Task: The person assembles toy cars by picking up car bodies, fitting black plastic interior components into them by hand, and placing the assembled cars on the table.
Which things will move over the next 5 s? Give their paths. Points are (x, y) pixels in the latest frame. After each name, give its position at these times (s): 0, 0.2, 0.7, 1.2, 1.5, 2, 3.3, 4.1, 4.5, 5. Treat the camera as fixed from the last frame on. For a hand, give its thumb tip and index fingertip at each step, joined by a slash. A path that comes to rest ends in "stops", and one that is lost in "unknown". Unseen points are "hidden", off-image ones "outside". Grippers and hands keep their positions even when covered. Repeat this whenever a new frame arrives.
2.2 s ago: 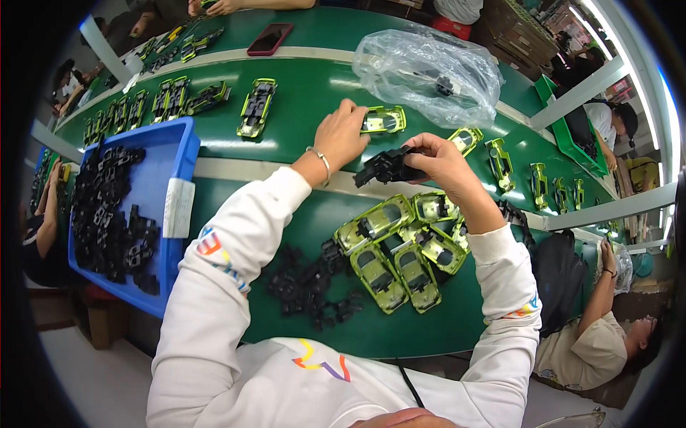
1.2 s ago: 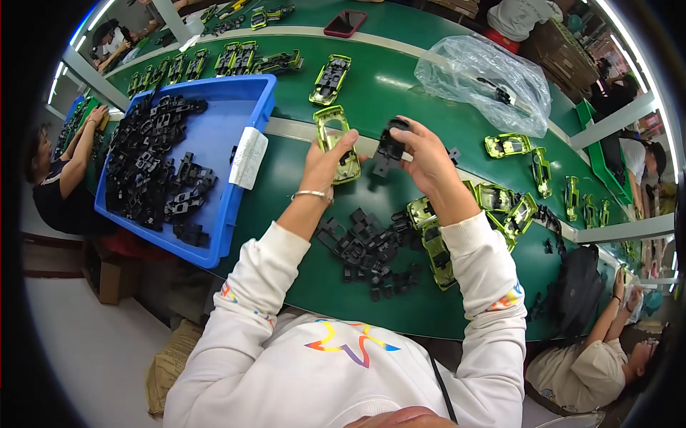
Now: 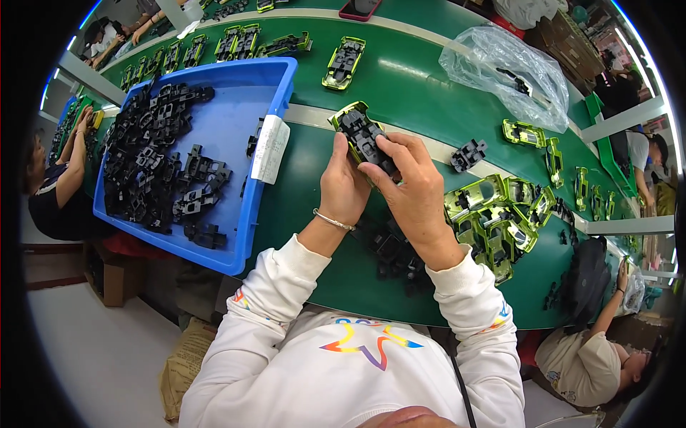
green toy car body: (361, 139) (356, 139) (357, 139) (360, 141) (364, 145) (366, 79) (365, 59) stops
green toy car body: (524, 133) (524, 133) (524, 133) (524, 133) (524, 133) (524, 133) (367, 146) (362, 147) (362, 139) (369, 131)
black plastic car interior: (366, 139) (358, 138) (357, 136) (359, 136) (363, 136) (366, 79) (365, 58) stops
black plastic car interior: (468, 155) (468, 155) (468, 155) (468, 155) (468, 155) (468, 155) (466, 151) (384, 153) (383, 149) (429, 135)
left hand: (334, 134)/(368, 125) (328, 134)/(364, 121) (358, 143)/(357, 123) (358, 145)/(365, 125) (359, 147)/(368, 129) (367, 69)/(370, 64) (353, 118)/(383, 120) (359, 128)/(370, 123) (332, 122)/(372, 113) (308, 121)/(360, 105)
right hand: (366, 168)/(381, 140) (368, 174)/(376, 142) (380, 174)/(376, 148) (385, 187)/(375, 148) (386, 186)/(375, 157) (505, 164)/(505, 153) (485, 153)/(472, 133) (399, 172)/(398, 143) (400, 182)/(411, 144) (443, 149)/(427, 141)

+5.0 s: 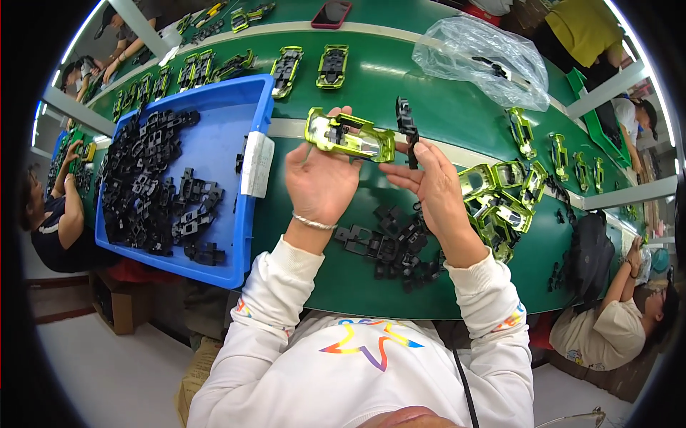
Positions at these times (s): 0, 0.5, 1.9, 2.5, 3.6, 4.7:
green toy car body: (349, 136) (354, 149) (350, 144) (349, 141) (387, 139) (407, 171)
black plastic car interior: (407, 132) (374, 140) (351, 144) (348, 139) (385, 134) (407, 169)
left hand: (287, 134)/(336, 112) (323, 127)/(355, 117) (328, 135)/(359, 121) (323, 132)/(354, 117) (389, 126)/(394, 107) (405, 151)/(410, 135)
right hand: (421, 144)/(407, 138) (386, 166)/(396, 133) (360, 172)/(373, 140) (357, 165)/(372, 131) (419, 128)/(427, 100) (409, 133)/(406, 128)

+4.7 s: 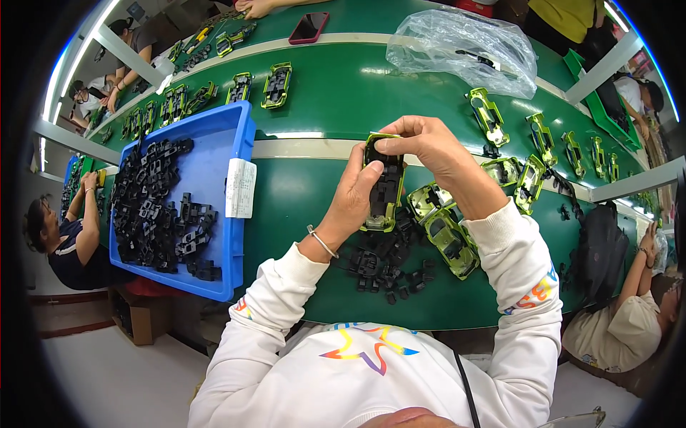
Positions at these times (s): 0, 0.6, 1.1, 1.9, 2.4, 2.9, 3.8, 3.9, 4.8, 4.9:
green toy car body: (383, 182) (327, 91) (304, 87) stops
green toy car body: (488, 117) (488, 117) (488, 117) (403, 108) (400, 144) (340, 161) (340, 151) (342, 151) (359, 158) (361, 124)
black plastic car interior: (384, 180) (327, 89) (304, 86) stops
black plastic car interior: (478, 58) (478, 58) (488, 71) (477, 71) (429, 124) (364, 153) (347, 150) (349, 150) (359, 152) (360, 122)
left hand: (377, 162)/(386, 145) (322, 74)/(319, 73) (444, 115)/(437, 109) (378, 94)/(389, 100) (360, 114)/(392, 114) (318, 139)/(350, 127) (316, 147)/(353, 136) (317, 146)/(354, 135) (362, 145)/(364, 130) (361, 108)/(363, 103)
right hand: (379, 144)/(380, 138) (490, 77)/(487, 73) (490, 80)/(493, 71) (491, 74)/(491, 74) (437, 137)/(440, 112) (379, 181)/(383, 140) (354, 176)/(369, 145) (357, 179)/(373, 150) (386, 169)/(389, 138) (453, 148)/(450, 134)

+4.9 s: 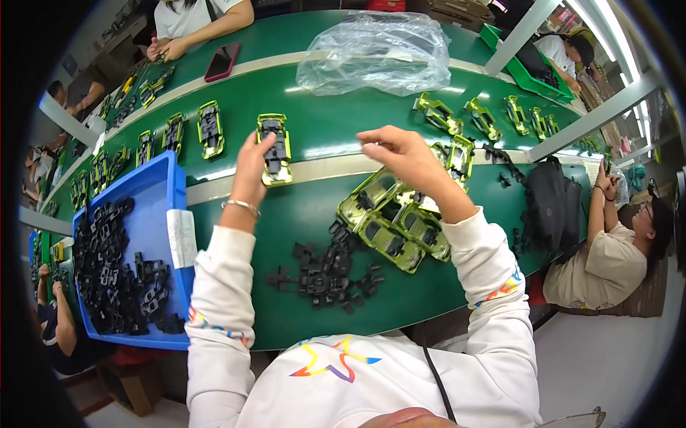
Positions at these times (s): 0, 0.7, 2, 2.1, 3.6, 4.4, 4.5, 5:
green toy car body: (274, 149) (229, 124) stops
green toy car body: (438, 113) hidden (345, 116) (328, 117) (284, 203) (240, 211) (234, 212) (233, 211)
black plastic car interior: (274, 147) (229, 121) stops
black plastic car interior: hidden hidden hidden hidden (370, 133) (252, 204) stops
left hand: (272, 133)/(274, 127) (274, 125)/(261, 100) (319, 95)/(323, 95) (303, 96)/(308, 96) (260, 176)/(279, 169) (217, 205)/(248, 179) (214, 207)/(245, 179) (212, 207)/(242, 176)
right hand: (366, 149)/(361, 136) (382, 55)/(382, 51) (420, 156)/(415, 140) (415, 157)/(410, 141) (400, 137)/(388, 119) (271, 230)/(261, 195) (269, 231)/(258, 196) (277, 236)/(262, 202)

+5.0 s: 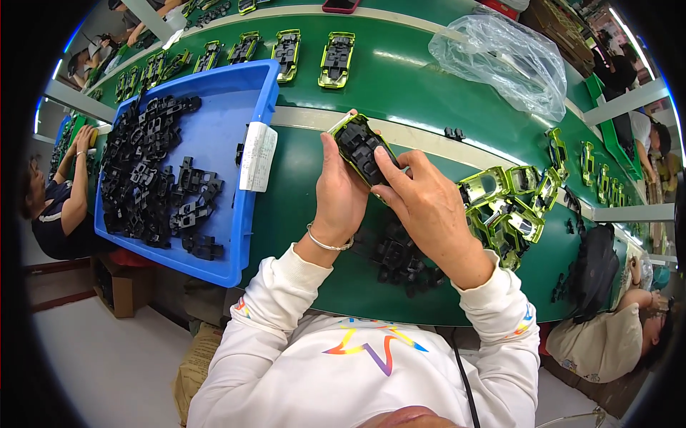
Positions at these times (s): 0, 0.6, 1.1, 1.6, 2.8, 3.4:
green toy car body: (363, 151) (374, 155) (372, 167) (387, 178) (380, 155) (372, 152)
black plastic car interior: (363, 150) (372, 152) (370, 160) (385, 171) (377, 149) (371, 145)
left hand: (319, 135)/(361, 117) (367, 160)/(370, 128) (375, 160)/(370, 128) (384, 164)/(370, 121) (359, 157)/(361, 110) (358, 154)/(361, 112)
right hand: (380, 193)/(383, 154) (402, 190)/(393, 152) (400, 196)/(394, 163) (397, 159)/(394, 135) (398, 199)/(392, 158) (398, 191)/(393, 152)

